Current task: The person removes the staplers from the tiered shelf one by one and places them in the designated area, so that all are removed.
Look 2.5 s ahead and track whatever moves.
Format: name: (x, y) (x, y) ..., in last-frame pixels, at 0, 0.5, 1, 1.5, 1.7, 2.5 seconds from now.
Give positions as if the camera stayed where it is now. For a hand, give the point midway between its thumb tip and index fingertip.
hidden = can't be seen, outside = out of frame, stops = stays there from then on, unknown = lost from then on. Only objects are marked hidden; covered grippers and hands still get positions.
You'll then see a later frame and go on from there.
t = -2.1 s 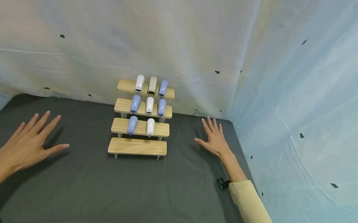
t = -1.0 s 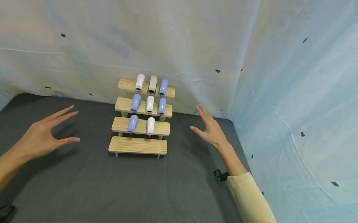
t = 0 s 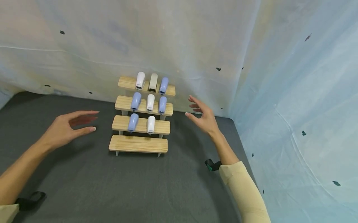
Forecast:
left hand: (93, 121) (101, 119) (108, 120) (114, 122) stops
right hand: (185, 105) (180, 98) (175, 94) (171, 88) (169, 86) (161, 84)

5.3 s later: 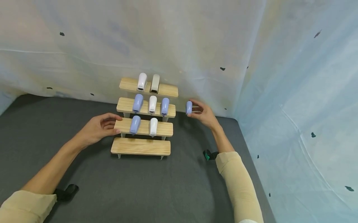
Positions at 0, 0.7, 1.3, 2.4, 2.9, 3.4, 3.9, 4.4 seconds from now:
blue mini stapler: (189, 108) (189, 113) (188, 116) stops
right hand: (187, 107) (187, 112) (185, 115) (186, 116) (190, 112) (190, 108) (190, 103) (186, 95)

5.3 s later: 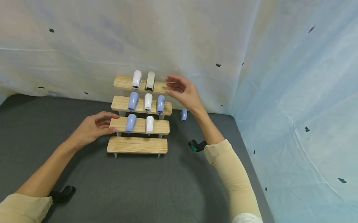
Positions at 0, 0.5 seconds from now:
right hand: (165, 84) (157, 81)

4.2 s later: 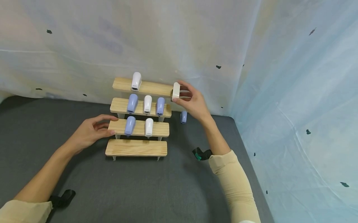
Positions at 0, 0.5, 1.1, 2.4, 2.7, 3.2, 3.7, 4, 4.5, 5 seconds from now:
gray-beige mini stapler: (176, 92) (183, 95) (187, 102) (192, 112) (193, 113) (191, 116) (190, 117) stops
right hand: (173, 90) (181, 94) (185, 101) (192, 111) (192, 113) (190, 115) (189, 116) (190, 116) (194, 116) (197, 112)

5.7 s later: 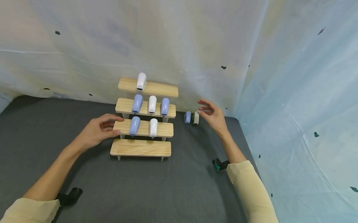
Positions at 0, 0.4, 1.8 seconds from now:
right hand: (197, 106) (192, 103) (162, 88)

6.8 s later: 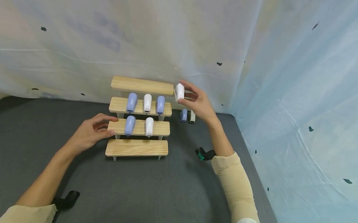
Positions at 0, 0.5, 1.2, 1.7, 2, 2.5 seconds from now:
white mini stapler: (180, 93) (187, 99) (196, 105) (200, 108) (200, 111) (201, 113)
right hand: (177, 92) (185, 98) (194, 104) (198, 107) (199, 110) (199, 112)

